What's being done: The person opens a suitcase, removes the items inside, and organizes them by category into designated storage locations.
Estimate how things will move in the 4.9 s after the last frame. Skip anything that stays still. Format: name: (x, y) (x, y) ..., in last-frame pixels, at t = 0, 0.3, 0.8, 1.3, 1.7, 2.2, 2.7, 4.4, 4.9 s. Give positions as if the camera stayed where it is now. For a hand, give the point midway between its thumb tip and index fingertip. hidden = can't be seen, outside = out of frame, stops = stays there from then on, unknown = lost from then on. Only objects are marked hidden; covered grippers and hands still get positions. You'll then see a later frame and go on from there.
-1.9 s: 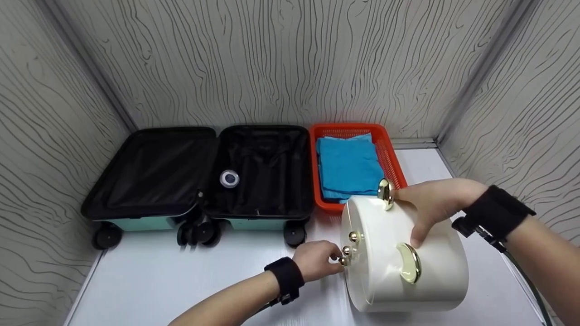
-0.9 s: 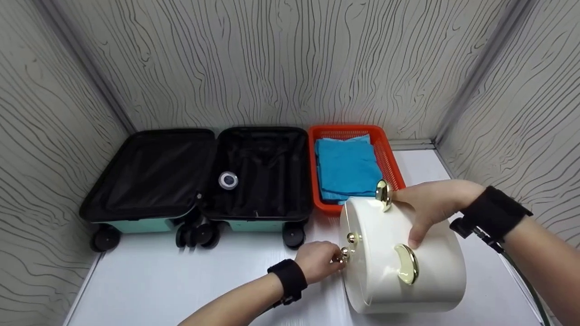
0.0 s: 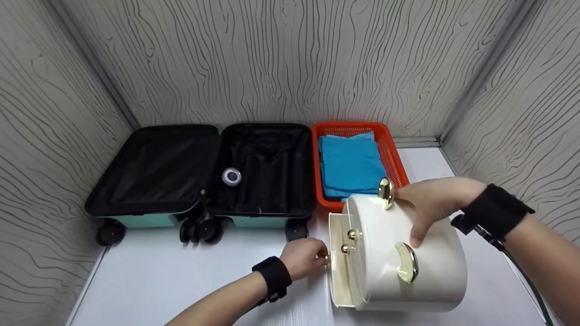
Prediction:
left hand: (332, 267) (325, 267) (322, 268) (312, 241) (273, 193) (248, 186) (249, 187) unknown

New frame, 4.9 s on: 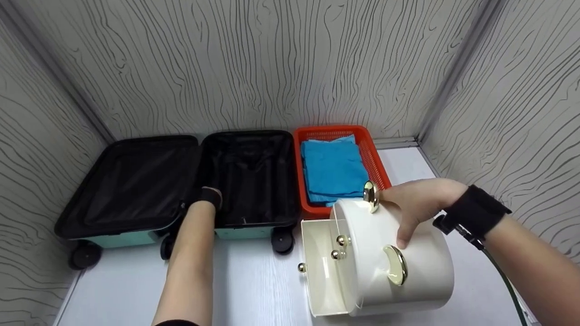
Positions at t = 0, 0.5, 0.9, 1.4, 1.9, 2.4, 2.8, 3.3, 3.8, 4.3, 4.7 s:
white case drawer with gold knob: (323, 267) (323, 267) (323, 267) (323, 267) (323, 267) (323, 267) (323, 267) (327, 267) (334, 266) stops
small round jar with blue-and-white lid: hidden hidden (267, 181) (320, 243) (326, 273) (327, 275) (327, 275) (327, 275) (327, 275) hidden hidden

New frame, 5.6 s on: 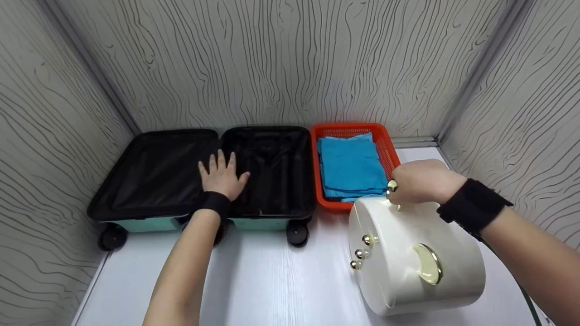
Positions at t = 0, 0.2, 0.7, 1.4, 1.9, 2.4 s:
white cosmetic case with gold handles: (415, 254) (425, 259) (442, 255) (469, 227) (464, 191) hidden
left hand: (248, 171) (244, 172) (257, 174) stops
right hand: (409, 203) (417, 204) (443, 195) (457, 186) (458, 168) unknown

